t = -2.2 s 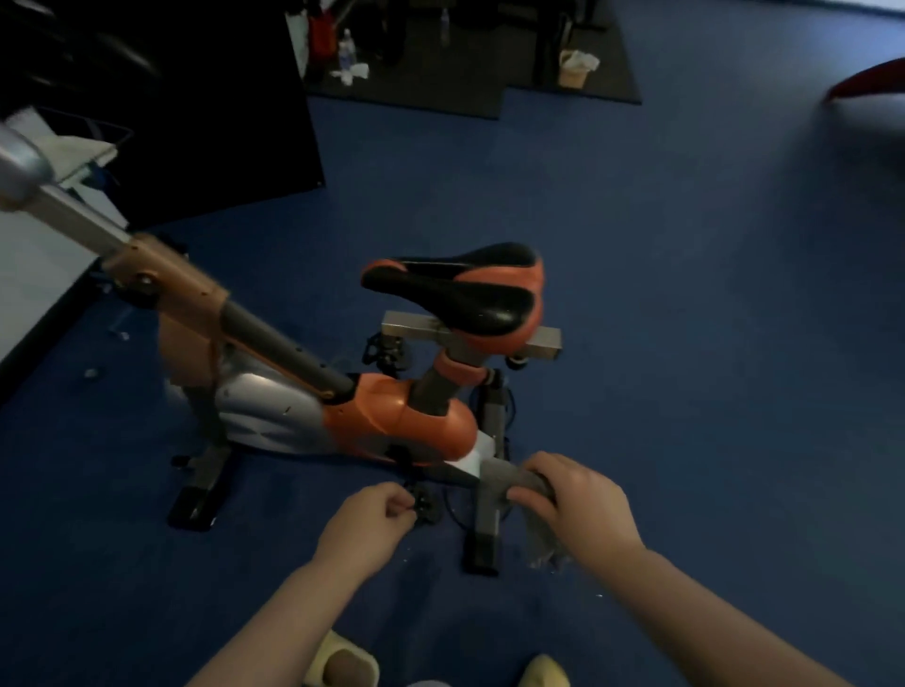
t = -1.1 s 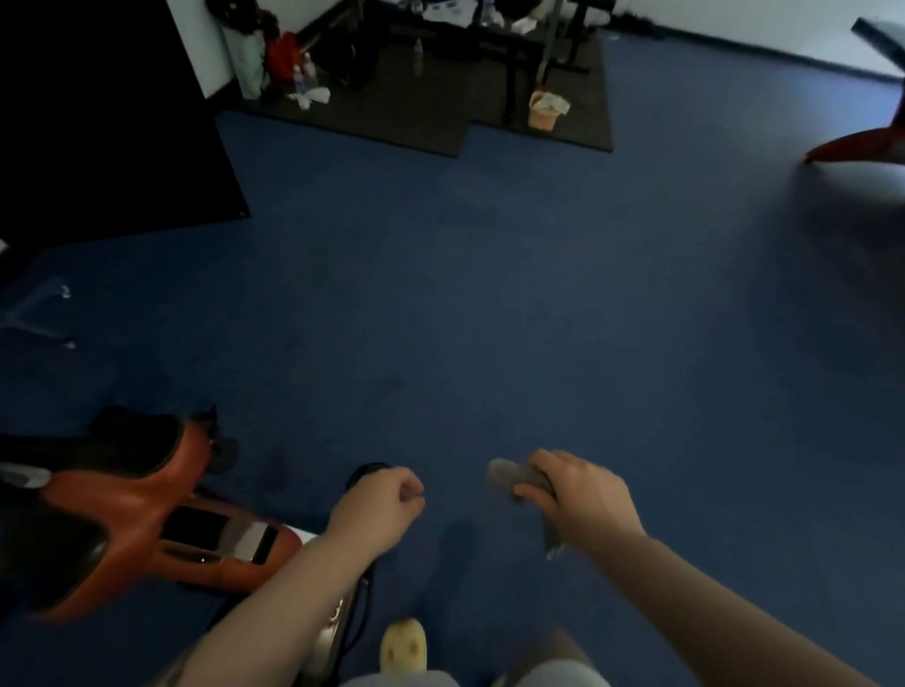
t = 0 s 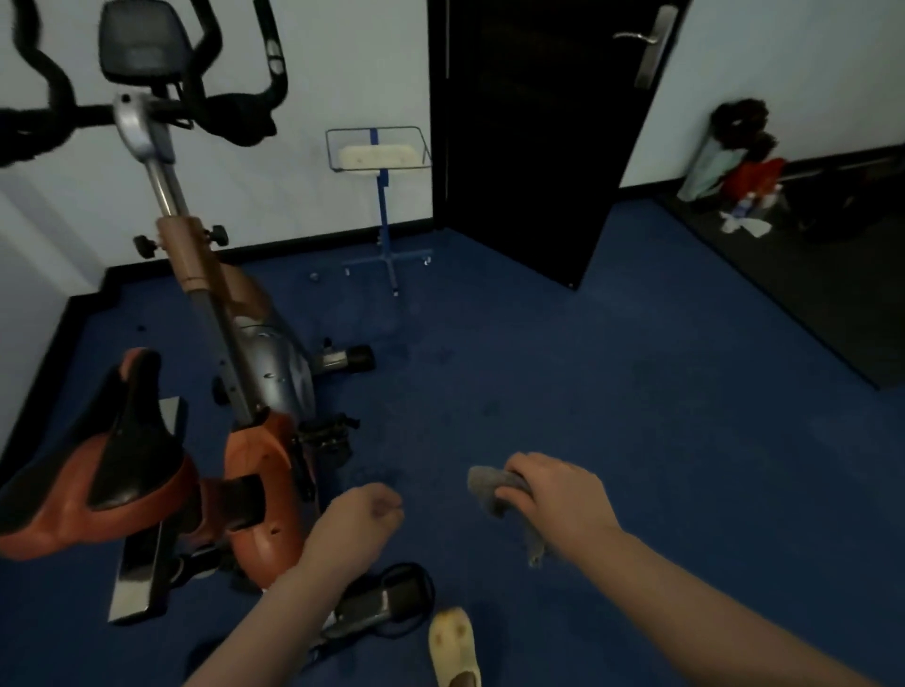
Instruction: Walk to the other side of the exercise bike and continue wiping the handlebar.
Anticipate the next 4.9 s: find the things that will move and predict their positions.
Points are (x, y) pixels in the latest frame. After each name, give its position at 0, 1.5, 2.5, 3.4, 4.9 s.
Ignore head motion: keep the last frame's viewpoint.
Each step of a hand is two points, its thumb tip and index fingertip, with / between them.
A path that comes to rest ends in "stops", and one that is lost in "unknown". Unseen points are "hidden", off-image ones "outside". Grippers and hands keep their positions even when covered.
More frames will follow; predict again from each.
gray cloth: (499, 489) (355, 201) (305, 103) (248, 109) (231, 101)
left hand: (399, 509)/(403, 502) (325, 238)/(323, 243) (233, 123)/(219, 114) (217, 114)/(205, 92) (205, 120)/(208, 107)
right hand: (495, 481)/(507, 478) (353, 200)/(359, 200) (290, 88)/(298, 90) (247, 119)/(239, 87) (241, 132)/(231, 121)

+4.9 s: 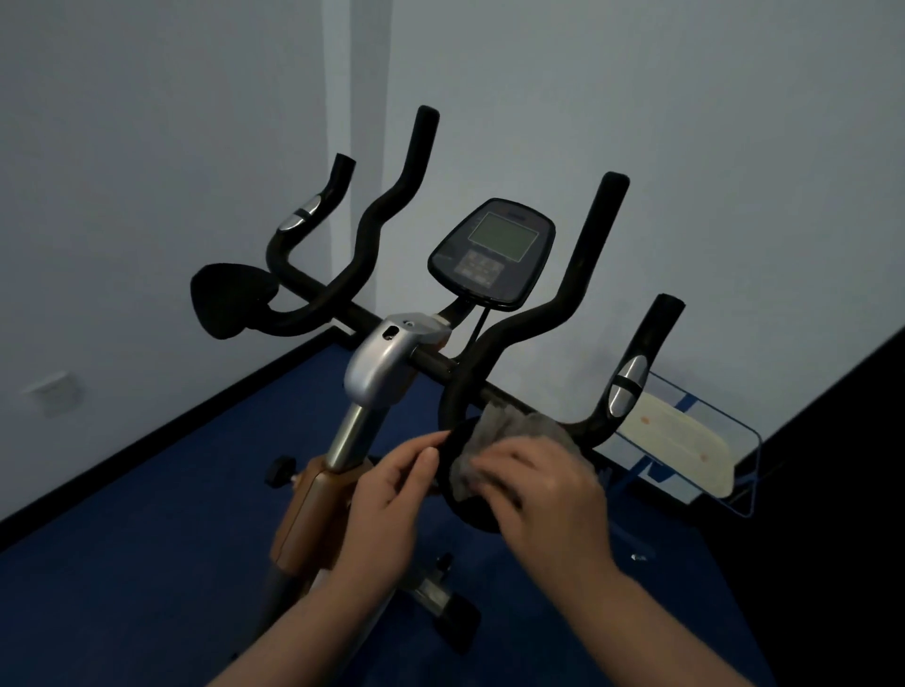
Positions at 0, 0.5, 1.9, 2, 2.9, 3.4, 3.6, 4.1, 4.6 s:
gray cloth: (502, 433) (486, 434) (509, 418) (498, 439) (474, 451) (469, 475) (487, 518) (527, 448) (535, 418)
left hand: (433, 455)/(456, 434) (420, 449)/(449, 432) (445, 449)/(460, 420) (445, 452)/(461, 420) (430, 443)/(459, 427) (448, 443)/(468, 412) (447, 445)/(471, 412) (458, 437)/(483, 404) (460, 439)/(483, 404)
right hand: (476, 487)/(472, 468) (475, 473)/(468, 455) (490, 431)/(503, 412) (479, 474)/(486, 458) (479, 480)/(479, 466) (466, 495)/(463, 482) (493, 550)/(491, 537) (514, 451)/(511, 434) (517, 422)/(521, 404)

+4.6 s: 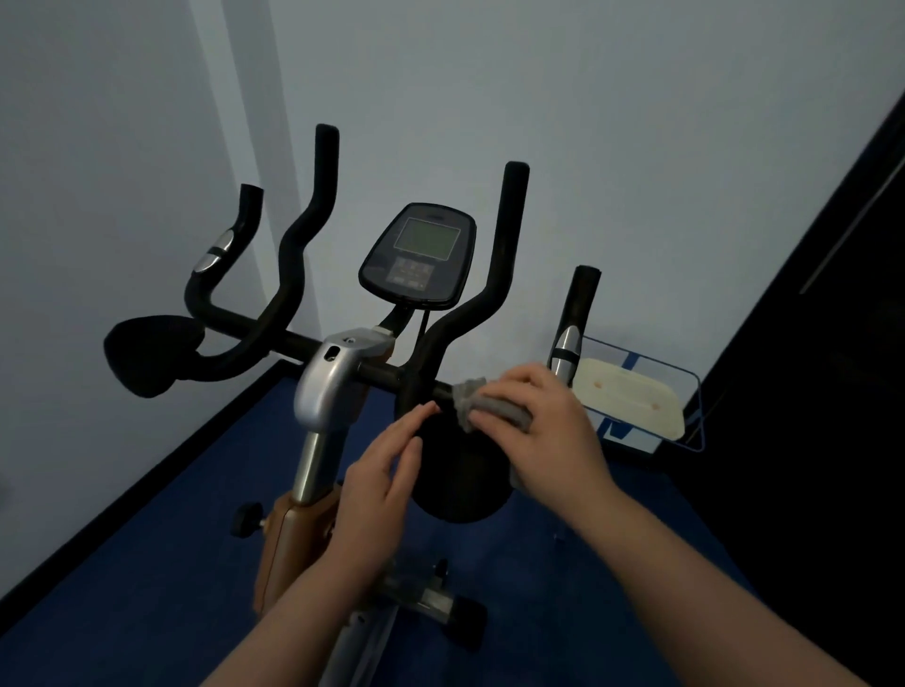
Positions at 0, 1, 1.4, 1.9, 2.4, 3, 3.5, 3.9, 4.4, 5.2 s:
gray cloth: (485, 405) (460, 458) (466, 466) (430, 399) (441, 411) (471, 420) (479, 440) (475, 442) (475, 452) (443, 454)
left hand: (419, 441)/(435, 403) (416, 444)/(432, 413) (414, 443)/(432, 414) (415, 445)/(423, 418) (413, 449)/(421, 418) (428, 422)/(435, 424) (422, 425)/(442, 415) (422, 427)/(443, 416) (423, 424)/(446, 422) (417, 463)/(420, 456)
right hand: (469, 413)/(470, 395) (454, 491)/(447, 481) (449, 515)/(447, 503) (420, 393)/(432, 407) (449, 392)/(459, 412) (470, 426)/(478, 422) (499, 417)/(492, 400) (489, 422)/(489, 411) (479, 442)/(487, 435) (430, 413)/(434, 435)

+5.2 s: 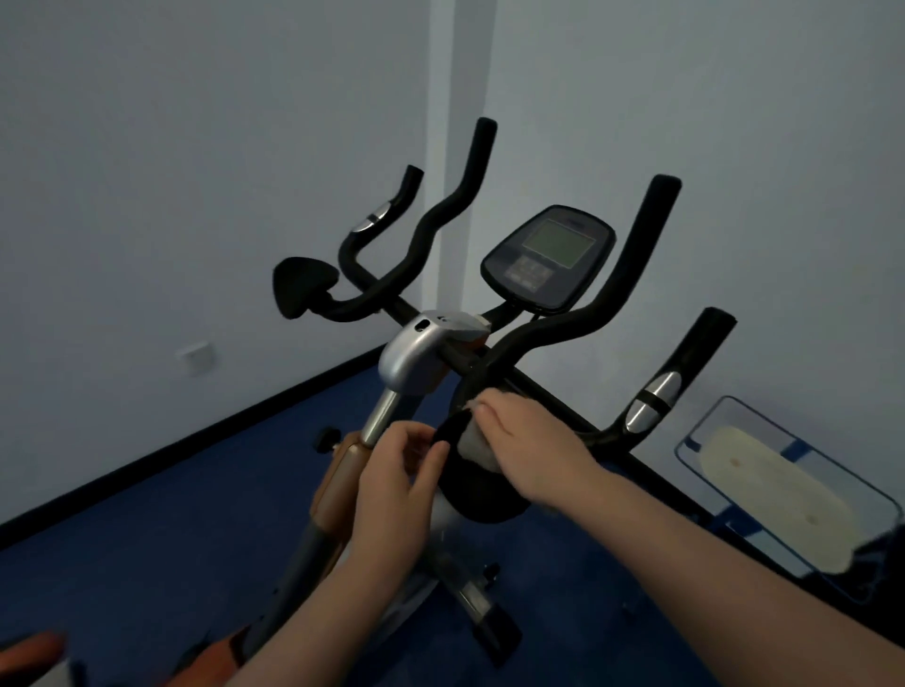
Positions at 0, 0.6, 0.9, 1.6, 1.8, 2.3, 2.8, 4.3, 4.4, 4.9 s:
gray cloth: (477, 446) (449, 433) (478, 443) (499, 518) (526, 441) (479, 421) (460, 460) (484, 416) (506, 434) (517, 460)
left hand: (445, 443)/(446, 437) (440, 447)/(439, 444) (440, 448)/(441, 440) (455, 419)/(478, 416) (455, 419)/(481, 397) (451, 426)/(479, 405) (449, 426)/(481, 408) (454, 430)/(463, 400) stops
right hand: (477, 403)/(476, 426) (454, 409)/(450, 403) (487, 408)/(497, 417) (512, 498)/(520, 510) (542, 414)/(561, 405) (469, 433)/(473, 417) (440, 483)/(451, 474) (493, 396)/(502, 399) (512, 420)/(525, 428) (530, 444)/(542, 458)

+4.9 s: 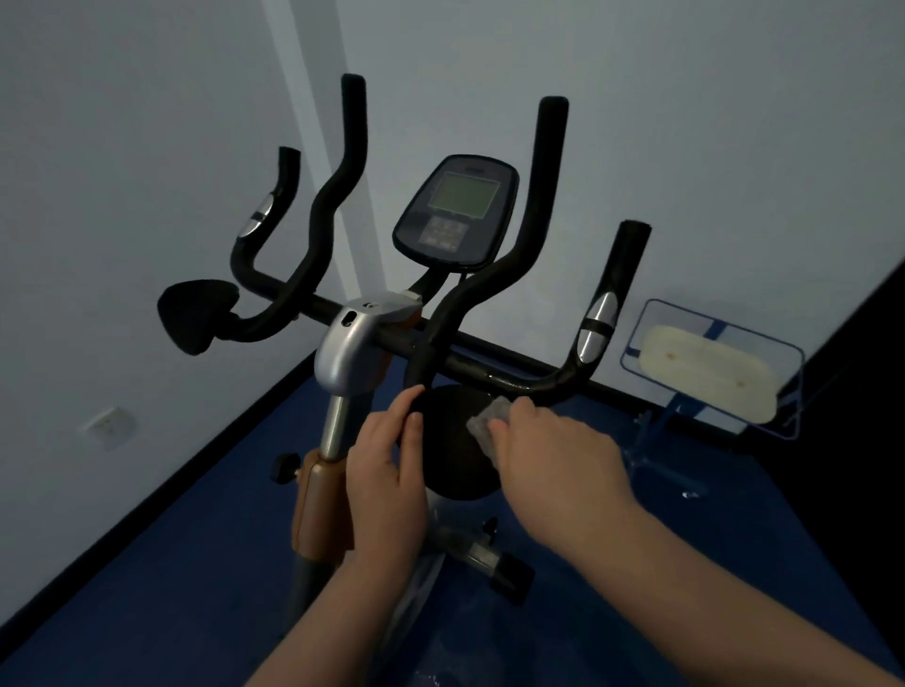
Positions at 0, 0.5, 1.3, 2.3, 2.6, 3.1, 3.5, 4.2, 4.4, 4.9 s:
gray cloth: (488, 426) (485, 424) (483, 418) (461, 391) (486, 416) (494, 418) (501, 441) (495, 420) (496, 424) (471, 402)
right hand: (496, 407)/(511, 415) (490, 406)/(504, 414) (469, 448)/(463, 423) (447, 393)/(436, 379) (484, 406)/(472, 385) (487, 398)/(474, 387) (490, 441)/(492, 403) (487, 414)/(489, 387) (493, 415)/(492, 403) (472, 383)/(482, 395)

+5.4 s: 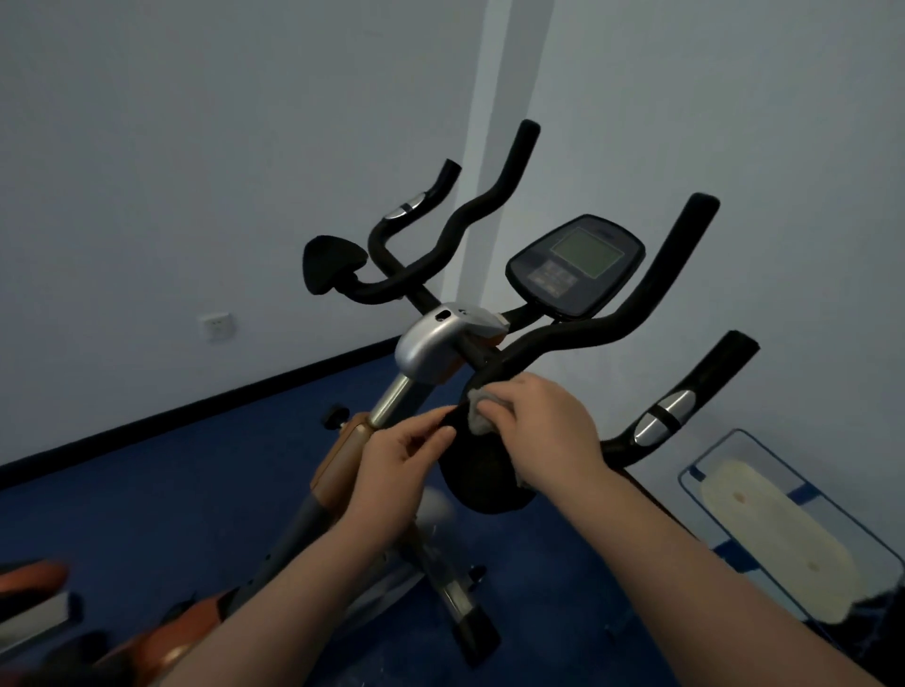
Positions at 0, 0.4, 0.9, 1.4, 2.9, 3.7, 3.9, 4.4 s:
gray cloth: (482, 411) (443, 423) (496, 417) (474, 452) (582, 504) (575, 442) (566, 441) (581, 434)
left hand: (451, 434)/(464, 408) (430, 439)/(439, 424) (464, 418)/(471, 397) (461, 413)/(488, 392) (527, 409)/(549, 387) (509, 401)/(498, 381) (503, 396)/(497, 379) (538, 403)/(549, 389)
right hand: (477, 393)/(474, 401) (439, 415)/(433, 409) (501, 399)/(501, 392) (464, 487)/(470, 473) (581, 460)/(578, 479) (584, 441)/(571, 442) (568, 432)/(565, 440) (595, 446)/(589, 430)

